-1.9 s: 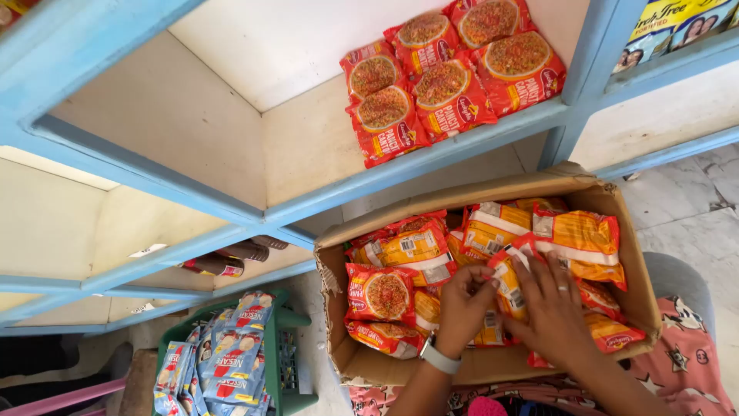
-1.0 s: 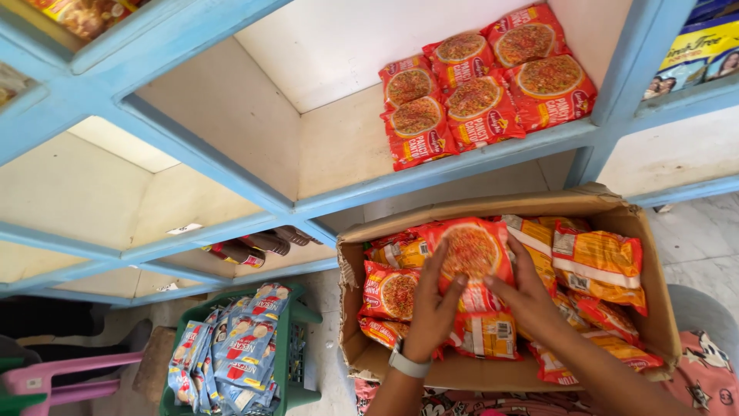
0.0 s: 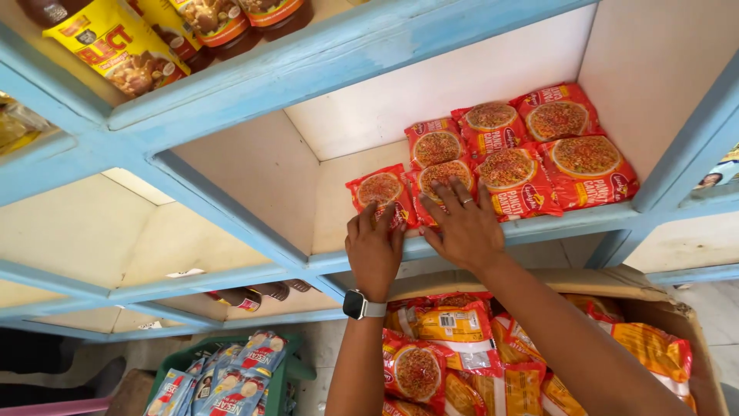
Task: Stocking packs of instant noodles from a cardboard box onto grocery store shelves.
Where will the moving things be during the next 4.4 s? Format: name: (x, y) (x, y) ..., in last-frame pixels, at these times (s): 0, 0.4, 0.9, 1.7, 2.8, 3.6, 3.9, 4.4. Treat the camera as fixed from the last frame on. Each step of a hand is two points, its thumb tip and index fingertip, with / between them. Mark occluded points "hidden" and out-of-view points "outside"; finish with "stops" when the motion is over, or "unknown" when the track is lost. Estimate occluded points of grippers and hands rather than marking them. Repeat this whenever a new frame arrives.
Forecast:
red instant noodle pack: (382, 196) (384, 166) (378, 152) (370, 163) stops
red instant noodle pack: (453, 332) (453, 332) (453, 332) (453, 332) (488, 376) (472, 327) (374, 218) (370, 209)
left hand: (403, 226)/(391, 204) (392, 194)/(391, 171) (393, 176)/(388, 154) (404, 229)/(396, 214) (495, 397)/(468, 351) (464, 349)/(427, 304) (382, 232)/(342, 200) (360, 213)/(336, 201)
right hand: (423, 230)/(424, 195) (423, 231)/(423, 198) (420, 232)/(419, 199) (414, 229)/(415, 198) (486, 390)/(490, 395) (502, 383)/(500, 308) (416, 270)/(401, 211) (390, 238)/(391, 190)

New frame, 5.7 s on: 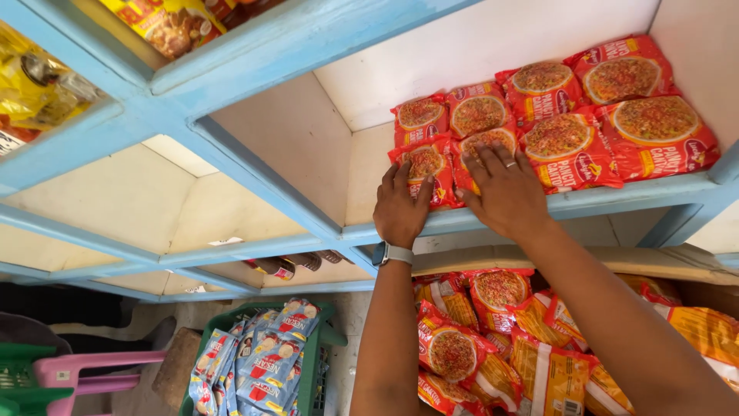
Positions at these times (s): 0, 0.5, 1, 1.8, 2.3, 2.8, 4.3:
red instant noodle pack: (540, 318) (540, 318) (545, 324) (553, 334) (555, 297) (451, 250) (380, 188)
left hand: (431, 179)/(406, 163) (433, 177)/(398, 160) (447, 226)/(412, 201) (549, 338)/(540, 344) (563, 353)/(545, 322) (435, 284)/(445, 259) (390, 220)/(398, 205)
right hand: (460, 192)/(469, 153) (467, 194)/(473, 156) (529, 306)/(515, 287) (550, 379)/(564, 317) (562, 326)/(566, 297) (516, 208)/(488, 198) (431, 212)/(428, 178)

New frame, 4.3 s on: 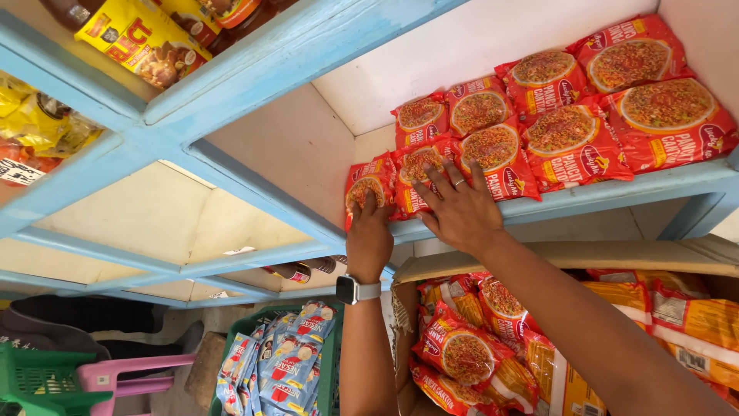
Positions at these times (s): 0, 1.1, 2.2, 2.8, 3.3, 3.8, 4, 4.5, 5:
red instant noodle pack: (368, 191) (370, 144) (366, 160) stops
red instant noodle pack: (562, 376) (562, 376) (562, 376) (575, 413) (554, 369) (564, 353) (563, 360) (512, 352) (373, 254)
left hand: (381, 222)/(389, 207) (385, 165)/(378, 139) (432, 216)/(403, 186) (549, 397)/(527, 342) outside/(509, 367) (538, 383)/(511, 376) (533, 396)/(523, 382) (519, 409)/(534, 398) (403, 297)/(403, 271)
right hand: (421, 214)/(418, 179) (420, 215)/(418, 182) (505, 297)/(486, 261) (548, 370)/(546, 358) (570, 328)/(567, 321) (602, 342)/(599, 328) (600, 353)/(580, 351) (541, 347)/(526, 331) (407, 252)/(408, 227)

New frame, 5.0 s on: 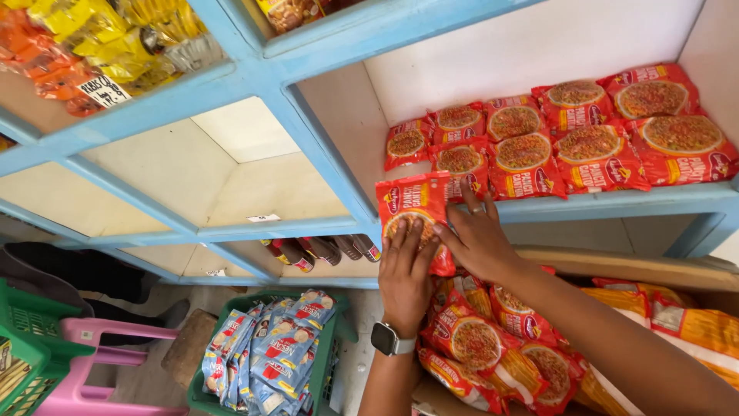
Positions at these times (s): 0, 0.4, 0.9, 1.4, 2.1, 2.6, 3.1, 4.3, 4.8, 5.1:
red instant noodle pack: (415, 220) (404, 220) (402, 188) (405, 184) (403, 184) (411, 179) (404, 174) (411, 232) stops
red instant noodle pack: (612, 307) (612, 307) (612, 307) (612, 307) (612, 307) (612, 307) (612, 307) (598, 310) (610, 323) (596, 333)
left hand: (434, 263)/(438, 237) (409, 253)/(419, 227) (411, 215)/(416, 195) (414, 182)/(410, 175) (422, 184)/(411, 164) (426, 195)/(418, 173) (429, 204)/(414, 178) (585, 357)/(600, 314) (596, 362)/(584, 318) (575, 347)/(566, 319)
right hand: (438, 226)/(438, 206) (432, 219)/(441, 189) (430, 214)/(437, 182) (427, 216)/(434, 186) (429, 221)/(433, 191) (430, 227)/(435, 183) (439, 238)/(441, 192) (600, 346)/(597, 329) (618, 331)/(620, 307) (616, 334)/(607, 303)

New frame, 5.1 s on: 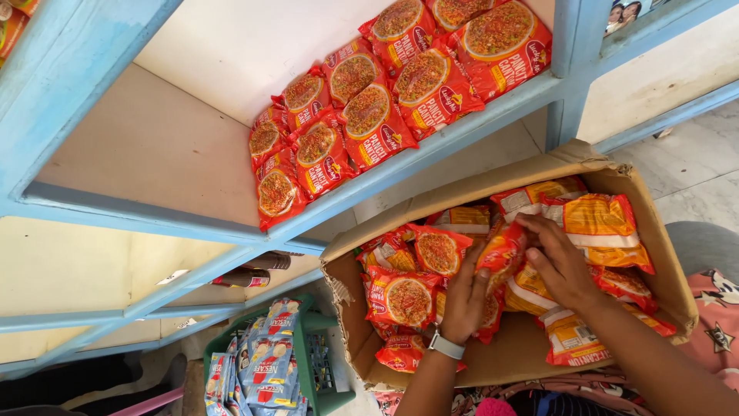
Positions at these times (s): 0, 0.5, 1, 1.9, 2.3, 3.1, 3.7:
red instant noodle pack: (500, 254) (497, 272) (503, 259) (428, 96) (464, 38) (479, 25) (470, 27)
left hand: (489, 269)/(484, 243) (453, 261)/(468, 251) (488, 276)/(483, 250) (436, 136)/(430, 93) (466, 75)/(449, 37) (482, 38)/(470, 12) (478, 34)/(451, 7)
right hand: (528, 248)/(521, 219) (515, 268)/(516, 224) (522, 253)/(536, 204) (467, 125)/(471, 95) (468, 129)/(473, 105) (468, 131)/(469, 103) (474, 133)/(471, 106)

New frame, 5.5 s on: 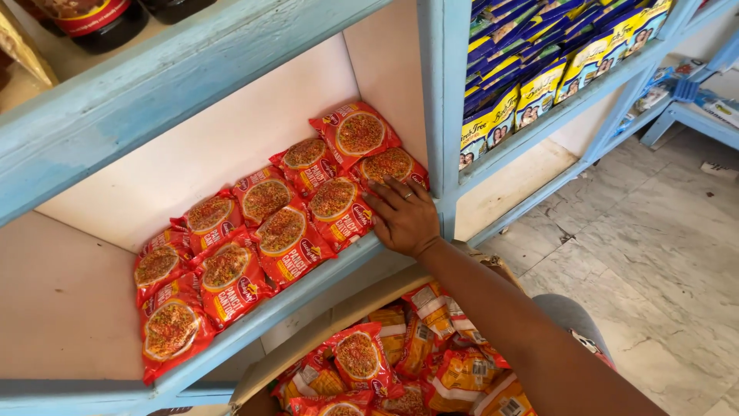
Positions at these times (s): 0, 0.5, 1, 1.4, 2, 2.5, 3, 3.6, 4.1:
red instant noodle pack: (462, 379) (462, 379) (462, 379) (462, 379) (462, 379) (462, 379) (472, 395) (429, 387) (427, 355)
right hand: (374, 215)/(364, 192) (369, 215)/(361, 194) (370, 216)/(361, 192) (389, 273)/(382, 242) (429, 344)/(420, 323) (430, 343)/(425, 329) (427, 341)/(424, 331) (429, 378)/(417, 362) (431, 335)/(432, 329)

